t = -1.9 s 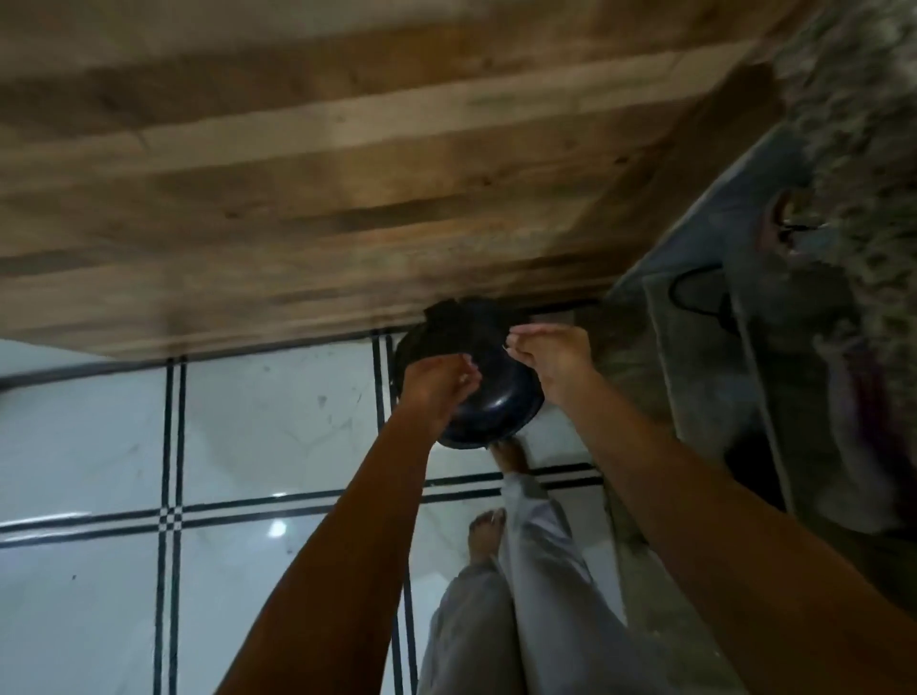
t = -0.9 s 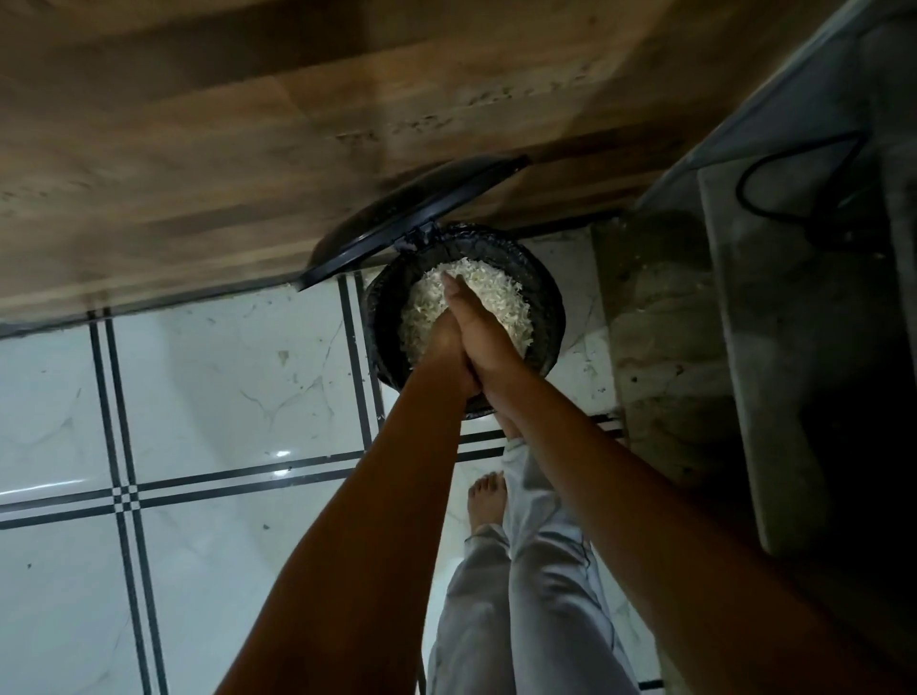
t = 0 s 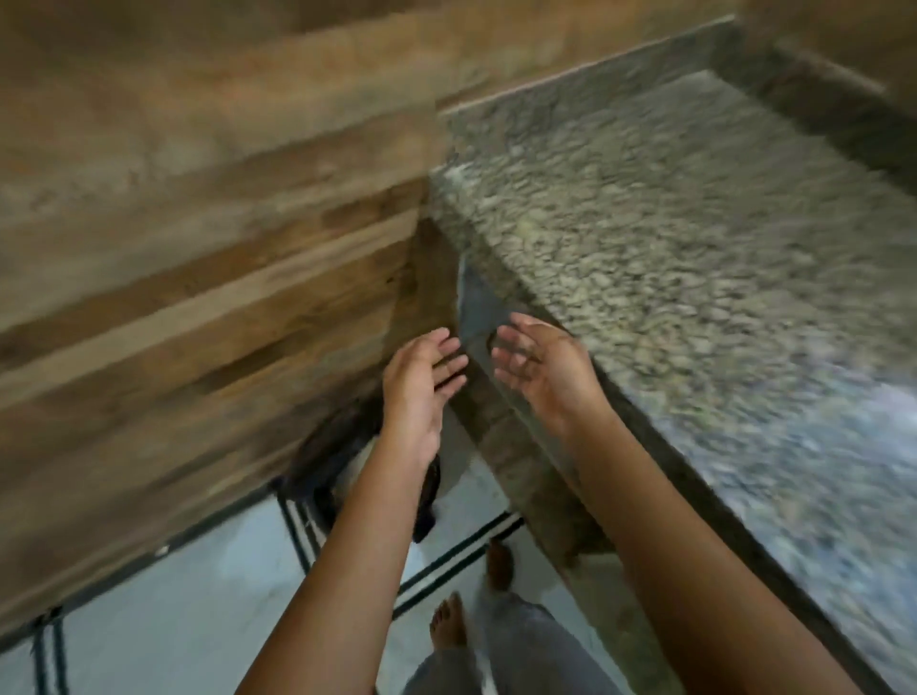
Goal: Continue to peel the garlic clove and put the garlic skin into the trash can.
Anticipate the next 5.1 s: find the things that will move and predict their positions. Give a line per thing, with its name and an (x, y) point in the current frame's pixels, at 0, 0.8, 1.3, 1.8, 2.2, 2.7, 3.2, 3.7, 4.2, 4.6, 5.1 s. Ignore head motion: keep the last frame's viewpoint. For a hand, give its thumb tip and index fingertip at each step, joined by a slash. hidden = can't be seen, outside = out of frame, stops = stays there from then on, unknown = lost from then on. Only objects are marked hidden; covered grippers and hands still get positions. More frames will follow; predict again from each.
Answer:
left hand: (437, 336)/(450, 333) outside outside outside outside outside outside outside outside outside outside
right hand: (522, 324)/(508, 316) outside outside outside outside outside outside outside outside outside outside

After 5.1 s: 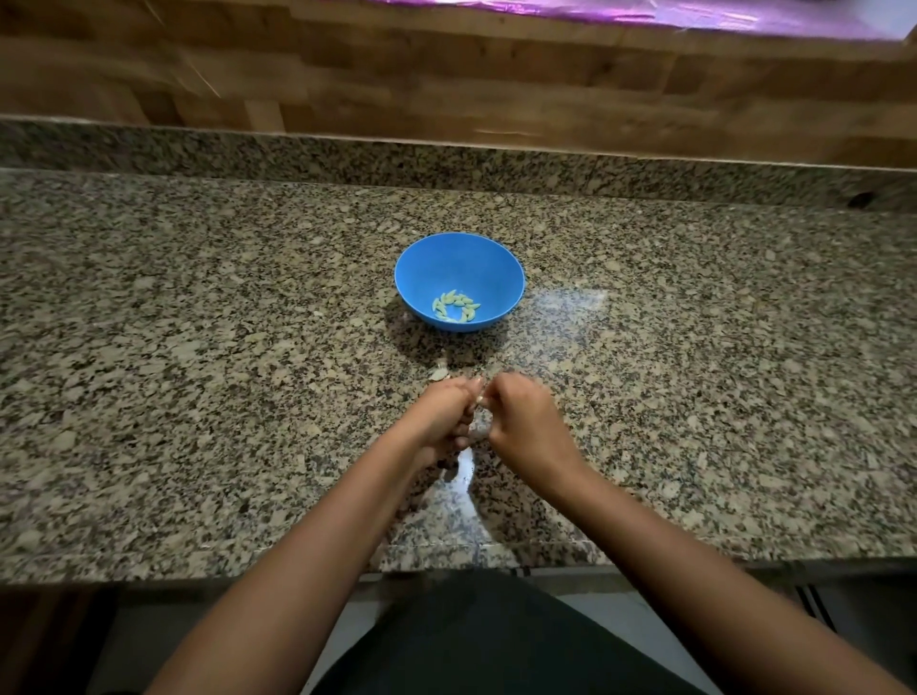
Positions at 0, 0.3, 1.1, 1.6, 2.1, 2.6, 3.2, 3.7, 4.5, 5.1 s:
small garlic clove: (480, 398) (484, 397) (500, 379) (505, 407) (490, 391) (504, 394) (503, 384) (515, 376) (528, 353) (536, 338)
left hand: (484, 383)/(492, 405) (477, 375)/(481, 402) (481, 372)/(486, 394) (480, 389)/(479, 397) (487, 392)/(486, 398) (477, 393)/(474, 397) (499, 394)/(496, 381) (494, 375)/(499, 373) (454, 381)/(452, 360) (447, 407)/(451, 384)
right hand: (495, 405)/(488, 409) (490, 401)/(479, 405) (501, 379)/(489, 381) (510, 405)/(512, 400) (498, 387)/(492, 392) (509, 393)/(507, 392) (507, 383)/(500, 389) (516, 375)/(512, 378) (479, 424)/(513, 370) (477, 441)/(470, 418)

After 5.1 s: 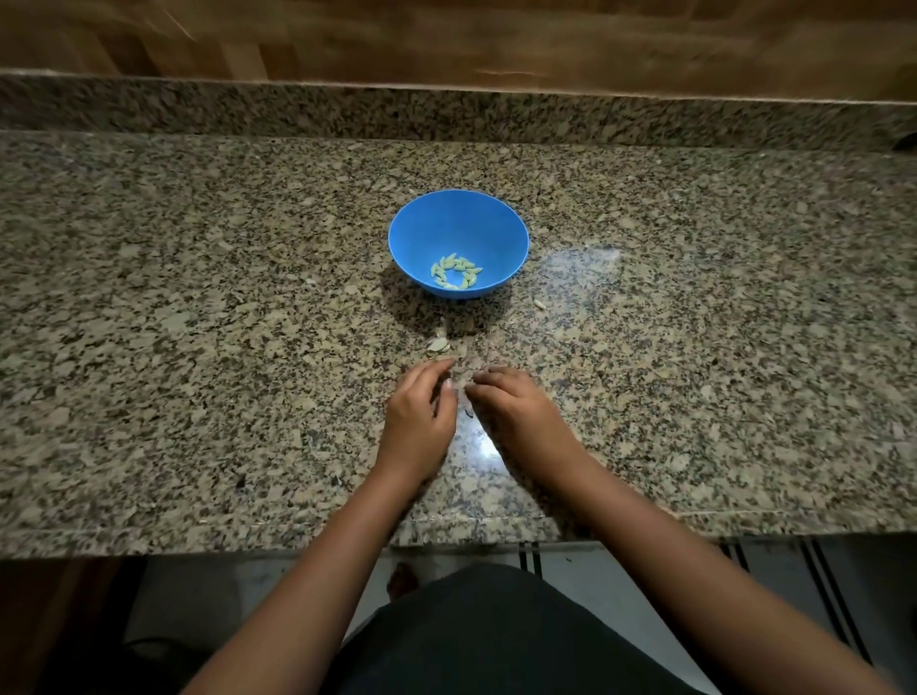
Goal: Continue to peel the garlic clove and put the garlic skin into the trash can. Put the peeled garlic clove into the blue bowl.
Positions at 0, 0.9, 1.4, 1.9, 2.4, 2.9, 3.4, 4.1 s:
bunch of garlic skin scraps: hidden (485, 404) (488, 419) (566, 365) (529, 382) (100, 558) outside outside
left hand: (446, 379)/(451, 356) (474, 379)/(464, 338) (462, 375)/(461, 346) (566, 405)/(534, 344) (506, 392)/(509, 379) (90, 564)/(71, 560) outside outside
right hand: (478, 414)/(471, 390) (460, 427)/(500, 354) (499, 413)/(485, 410) (564, 368)/(563, 360) (535, 382)/(536, 372) (130, 540)/(108, 541) outside outside

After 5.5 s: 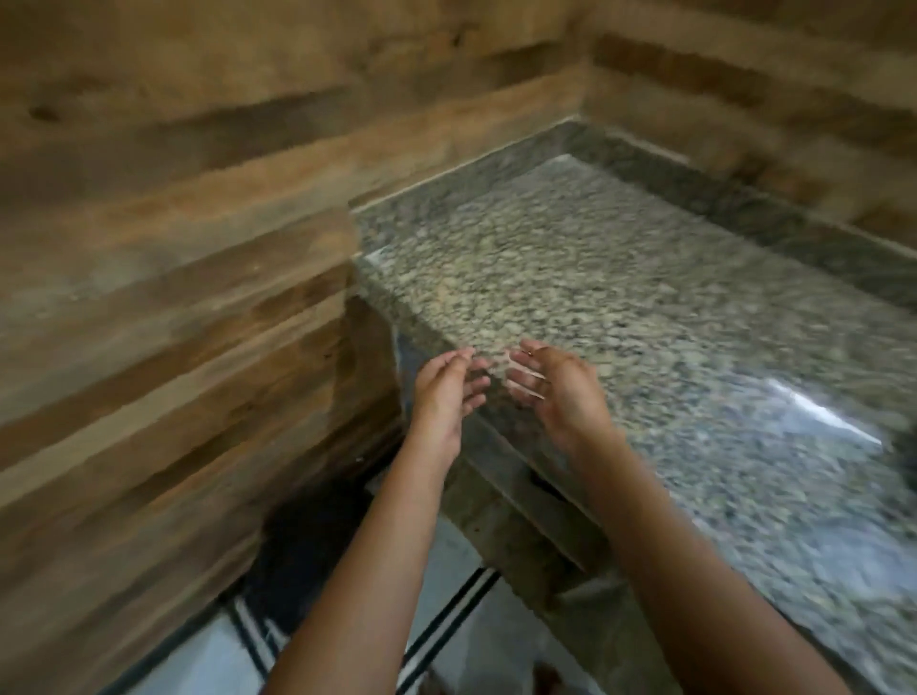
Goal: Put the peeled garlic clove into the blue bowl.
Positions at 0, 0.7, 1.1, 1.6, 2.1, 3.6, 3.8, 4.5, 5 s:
left hand: (466, 354)/(473, 349) outside outside outside outside outside outside outside outside
right hand: (529, 347)/(517, 342) outside outside outside outside outside outside outside outside

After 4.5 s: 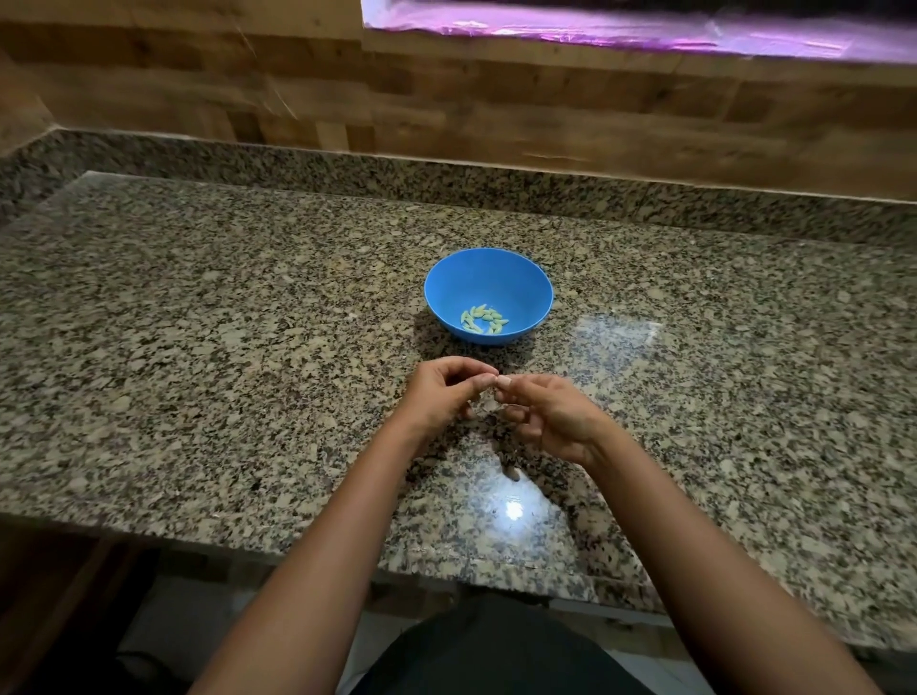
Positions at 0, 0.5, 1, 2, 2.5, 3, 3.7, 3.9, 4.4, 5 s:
small garlic clove: (499, 381) (531, 418) (530, 409) (527, 375) (522, 389) (520, 387) (536, 385) (535, 386) (534, 385) (537, 392)
left hand: (492, 380)/(497, 376) (511, 427)/(502, 408) (502, 405)/(503, 394) (526, 369)/(524, 372) (525, 388)/(522, 391) (521, 389)/(521, 391) (525, 402)/(520, 398) (523, 396)/(531, 383) (531, 388)/(530, 385) (531, 396)/(535, 396)
right hand: (498, 383)/(490, 390) (537, 411)/(547, 425) (529, 408)/(525, 416) (530, 377)/(524, 382) (528, 389)/(529, 394) (524, 394)/(521, 388) (540, 385)/(560, 382) (540, 388)/(557, 380) (537, 384)/(558, 377) (546, 393)/(567, 378)

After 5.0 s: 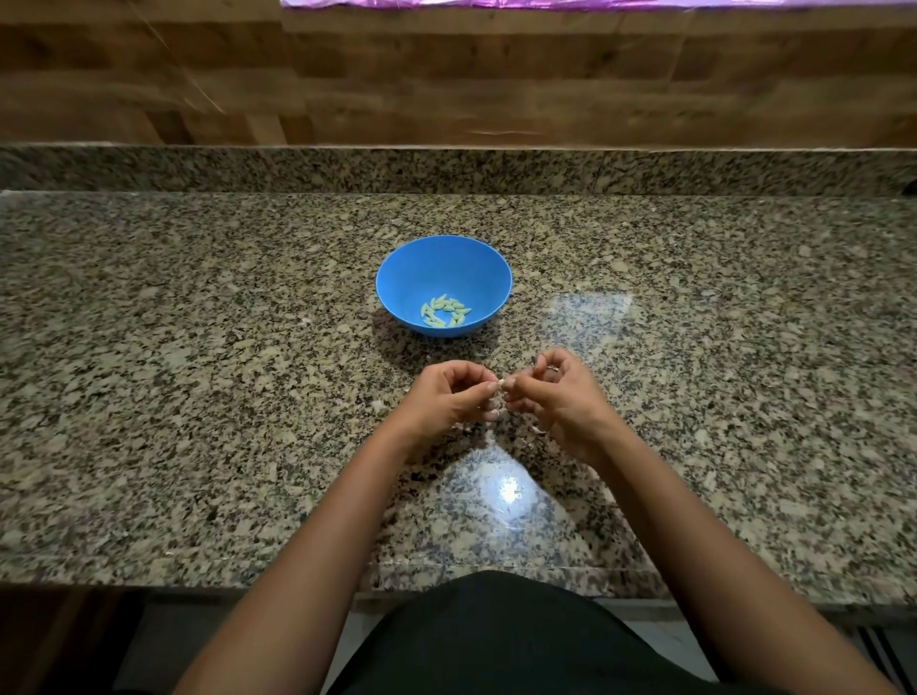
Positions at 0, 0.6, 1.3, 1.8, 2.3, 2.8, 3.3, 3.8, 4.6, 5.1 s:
small garlic clove: (502, 383) (504, 391) (503, 383) (493, 375) (503, 373) (503, 363) (502, 364) (501, 360) (536, 368) hidden
left hand: (496, 387)/(500, 388) (498, 395)/(502, 396) (499, 388)/(503, 390) (495, 376)/(497, 376) (500, 376)/(504, 376) (498, 366)/(501, 363) (498, 363)/(499, 365) (501, 359)/(500, 364) (490, 403)/(484, 403) (454, 433)/(449, 389)
right hand: (511, 383)/(531, 365) (514, 379)/(528, 355) (513, 383)/(534, 352) (513, 374)/(506, 399) (505, 371)/(503, 383) (505, 362)/(499, 374) (504, 362)/(500, 377) (503, 368)/(497, 367) (539, 367)/(531, 367) (484, 443)/(512, 393)

